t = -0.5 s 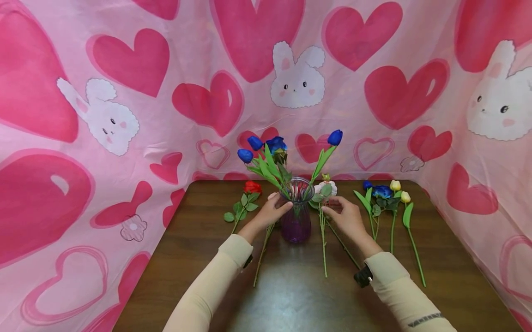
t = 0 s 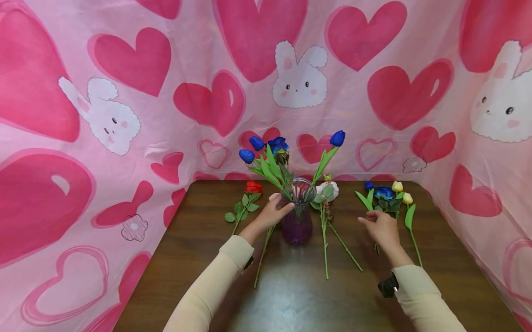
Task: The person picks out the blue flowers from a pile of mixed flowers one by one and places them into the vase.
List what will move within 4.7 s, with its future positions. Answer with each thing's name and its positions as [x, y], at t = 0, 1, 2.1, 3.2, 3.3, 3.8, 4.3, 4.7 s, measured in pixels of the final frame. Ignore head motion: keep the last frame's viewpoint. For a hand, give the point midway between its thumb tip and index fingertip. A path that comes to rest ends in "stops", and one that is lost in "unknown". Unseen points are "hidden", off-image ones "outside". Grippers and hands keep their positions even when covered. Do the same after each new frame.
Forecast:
blue tulip: [370, 207] [370, 207] [372, 210] [370, 208] [370, 207] [371, 185] [374, 164] [378, 141]
right hand: [366, 219] [381, 253] [380, 256] [378, 250] [378, 249] [372, 234] [368, 217] [365, 204]

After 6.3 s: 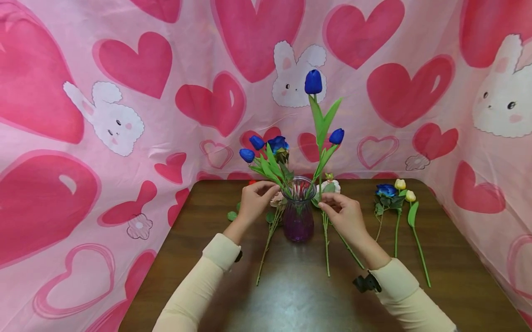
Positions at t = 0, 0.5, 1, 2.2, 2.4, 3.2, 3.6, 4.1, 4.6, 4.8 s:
blue tulip: [319, 133] [301, 140] [294, 145] [290, 136] [291, 131] [303, 141] [303, 146] [307, 152] [308, 157] [309, 159]
left hand: [279, 187] [293, 176] [298, 174] [296, 163] [297, 157] [304, 163] [304, 168] [306, 174] [305, 182] [306, 184]
right hand: [321, 202] [310, 207] [304, 210] [307, 211] [309, 210] [313, 203] [310, 202] [308, 203] stops

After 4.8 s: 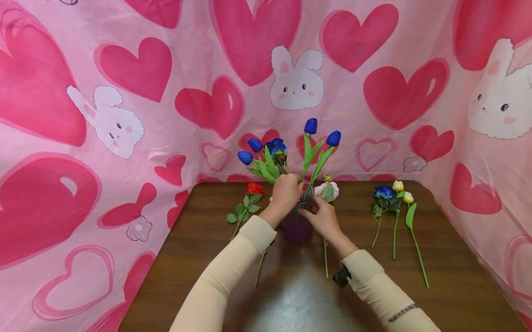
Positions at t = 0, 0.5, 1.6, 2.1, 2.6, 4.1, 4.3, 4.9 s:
left hand: [304, 185] [304, 187] [304, 188] [308, 185] [303, 187] [290, 203] stops

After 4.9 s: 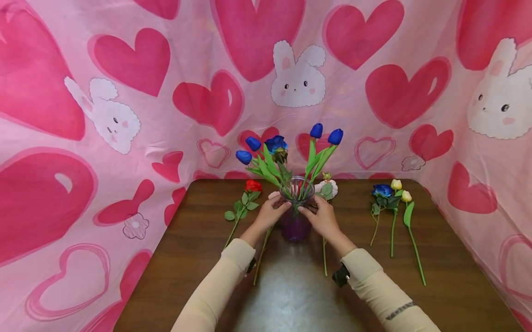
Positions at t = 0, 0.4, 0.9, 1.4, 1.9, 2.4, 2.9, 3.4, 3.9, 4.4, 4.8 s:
blue rose: [381, 205] [381, 205] [381, 205] [381, 205] [381, 205] [381, 204] [379, 203] [379, 196] [376, 175] [376, 159] [372, 144]
right hand: [302, 204] [308, 206] [353, 215] [373, 235] [375, 246] [377, 246] [380, 243] [376, 240] [368, 225] [362, 208] [356, 198]

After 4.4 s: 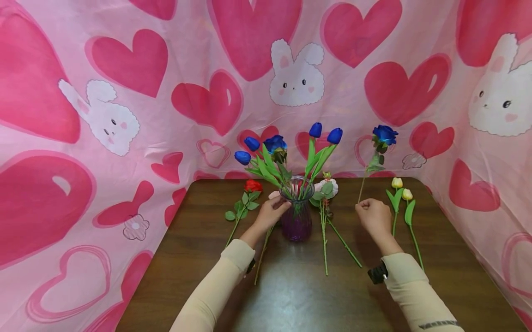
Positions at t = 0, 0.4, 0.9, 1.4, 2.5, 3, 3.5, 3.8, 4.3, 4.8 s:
blue rose: [376, 158] [371, 142] [355, 135] [336, 133] [303, 142] [302, 140] [299, 130] [302, 135] [308, 144] [309, 151]
left hand: [289, 201] [290, 200] [285, 198] [272, 193] [302, 180] [301, 177] [300, 168] [301, 169] [303, 175] [303, 181]
right hand: [362, 207] [356, 198] [341, 195] [325, 195] [304, 204] [302, 206] [310, 205] [311, 204] [308, 202] [302, 202]

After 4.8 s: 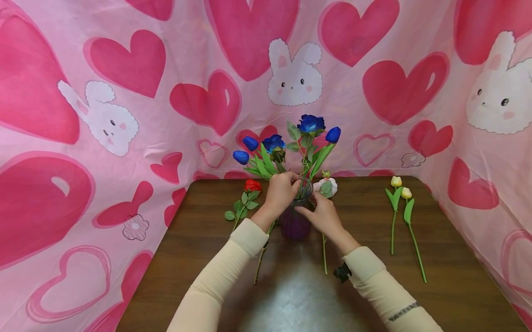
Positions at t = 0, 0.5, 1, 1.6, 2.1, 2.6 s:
blue rose: [308, 150] [305, 157] [304, 162] [305, 167] [303, 172] [302, 174]
left hand: [301, 180] [296, 190] [302, 194] [303, 192] stops

